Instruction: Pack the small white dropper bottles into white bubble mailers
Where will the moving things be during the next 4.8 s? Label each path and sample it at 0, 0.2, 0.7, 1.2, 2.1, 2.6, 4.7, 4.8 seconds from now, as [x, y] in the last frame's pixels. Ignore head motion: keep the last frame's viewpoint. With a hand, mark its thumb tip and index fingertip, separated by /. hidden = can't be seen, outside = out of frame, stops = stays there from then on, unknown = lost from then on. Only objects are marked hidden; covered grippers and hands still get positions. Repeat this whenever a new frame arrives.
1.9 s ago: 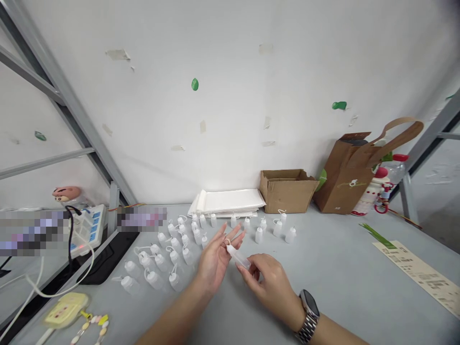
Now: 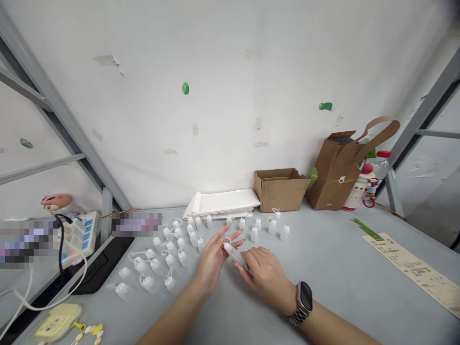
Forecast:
small white dropper bottle: [234, 254] [235, 249] [240, 251] [243, 251] [225, 235] stops
white bubble mailer: hidden hidden hidden hidden hidden hidden [254, 290] [263, 283]
left hand: [225, 233]/[231, 224] [217, 227]/[234, 229] [227, 233]/[239, 237] [245, 254]/[247, 240] [229, 235]/[225, 222] [230, 240]/[222, 222] [252, 265]/[256, 252] [252, 261]/[255, 249]
right hand: [239, 262]/[242, 266] [243, 257]/[242, 255] [243, 256]/[245, 259] [245, 254]/[240, 258] [240, 260]/[236, 264] [249, 241]/[244, 240] outside [244, 335]/[254, 336]

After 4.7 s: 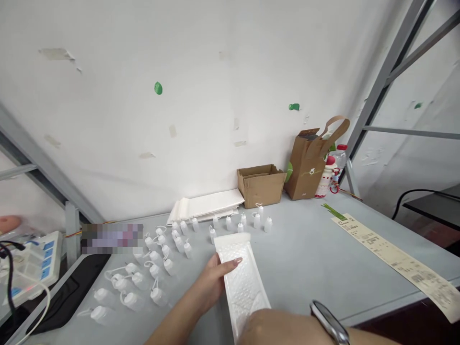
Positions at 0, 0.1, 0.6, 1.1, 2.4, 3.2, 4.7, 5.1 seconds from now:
small white dropper bottle: [268, 224] [268, 224] [267, 222] [266, 219] [269, 227] [247, 232] [241, 248] [239, 253]
white bubble mailer: [243, 283] [250, 274] [249, 292] [248, 292] [244, 290] [243, 292] [230, 289] [230, 289]
left hand: [239, 260]/[243, 247] [239, 256]/[241, 244] [241, 258]/[243, 251] [239, 257]/[240, 252] [237, 256]/[235, 250] [240, 257]/[232, 258] [225, 240]/[229, 257] [226, 242]/[228, 256]
right hand: outside [234, 327]/[245, 326] [256, 214]/[262, 200] [258, 215]/[258, 206] [269, 222]/[269, 225] [253, 226]/[250, 220] [239, 236]/[243, 239] [236, 246]/[235, 252]

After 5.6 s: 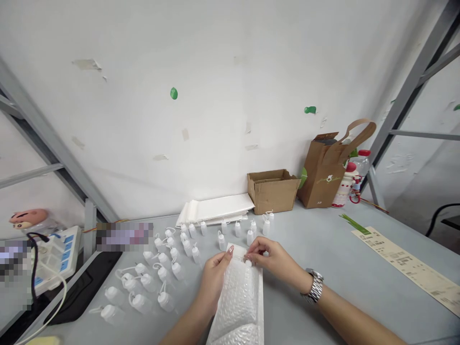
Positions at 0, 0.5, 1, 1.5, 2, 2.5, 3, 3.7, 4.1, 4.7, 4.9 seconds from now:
small white dropper bottle: [250, 237] [250, 237] [250, 237] [248, 238] [248, 250] [250, 254] [241, 262] [244, 264] [243, 260] hidden hidden
left hand: [234, 248]/[237, 263] [235, 249]/[234, 264] [235, 249]/[239, 262] [234, 249]/[239, 263] [237, 250]/[238, 267] [238, 252]/[238, 267] [234, 250]/[238, 260] [237, 251]/[238, 265] [234, 249]/[236, 265] [236, 250]/[234, 266] [241, 255]/[241, 270]
right hand: [246, 254]/[250, 258] [243, 262]/[245, 271] [257, 234]/[257, 226] [254, 241]/[248, 230] [255, 254]/[240, 243] [252, 254]/[241, 250] [241, 268]/[235, 259] [241, 258]/[248, 274] [241, 262]/[242, 257] [242, 261]/[244, 273] [246, 245]/[240, 239]

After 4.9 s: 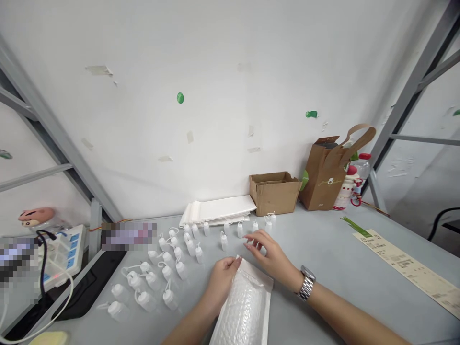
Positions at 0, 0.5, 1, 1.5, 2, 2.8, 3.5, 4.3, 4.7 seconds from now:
small white dropper bottle: [224, 241] [224, 238] [249, 245] [245, 252] [241, 267] hidden hidden hidden hidden
white bubble mailer: [245, 307] [245, 307] [242, 301] [242, 298] [240, 301] [238, 293] [246, 296] [282, 262] [335, 205]
left hand: [244, 255]/[244, 269] [245, 257]/[241, 272] [235, 248]/[236, 263] [234, 247]/[237, 259] [237, 249]/[239, 261] [223, 240]/[226, 244] [230, 241]/[230, 234] [224, 240]/[228, 236] [228, 244]/[230, 240]
right hand: [249, 245]/[243, 239] [220, 242]/[221, 237] [249, 241]/[247, 246] [243, 248]/[246, 244] [239, 259]/[235, 262] [245, 245]/[245, 233] [247, 246]/[239, 244] [311, 227]/[310, 231] [355, 219]/[346, 209]

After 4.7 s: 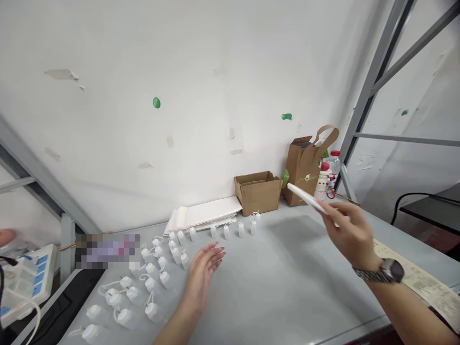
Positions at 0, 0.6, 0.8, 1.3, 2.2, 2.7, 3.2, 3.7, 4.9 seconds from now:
white bubble mailer: [309, 200] [308, 215] stops
white bubble mailer: [207, 212] [207, 212] [207, 212] [207, 212] [207, 212] [203, 206] [204, 216] [246, 290] [239, 296]
small white dropper bottle: [253, 228] [253, 228] [253, 228] [253, 228] [253, 228] [253, 228] [253, 228] [253, 228] [260, 219]
left hand: [213, 247]/[216, 244] [219, 251]/[222, 250] [220, 252]/[224, 251] [220, 253]/[225, 251] [219, 253]/[225, 250] [218, 253]/[225, 251] [191, 258]/[201, 226] [225, 255]/[225, 248] [236, 266]/[236, 262]
right hand: [324, 212]/[317, 203] [298, 227]/[286, 223] [276, 222]/[264, 218] [221, 217]/[218, 210] [223, 214]/[220, 205] [219, 200]/[220, 203] [225, 246]/[215, 241] [253, 215]/[250, 212] [262, 215]/[265, 216]

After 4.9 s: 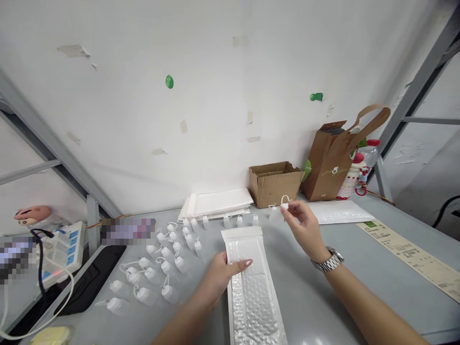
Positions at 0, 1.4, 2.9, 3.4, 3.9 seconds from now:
white bubble mailer: [252, 287] [248, 291] [242, 291] stops
small white dropper bottle: [279, 213] [252, 241] hidden hidden hidden
small white dropper bottle: [272, 213] [272, 213] [272, 213] [275, 212] [259, 226]
left hand: [252, 260]/[251, 254] [255, 260]/[250, 258] [246, 249]/[244, 262] [251, 256]/[252, 257] [254, 261]/[250, 260]
right hand: [282, 209]/[285, 210] [254, 240]/[251, 230] [279, 207]/[287, 195] [273, 208]/[277, 211] [263, 225]/[266, 211]

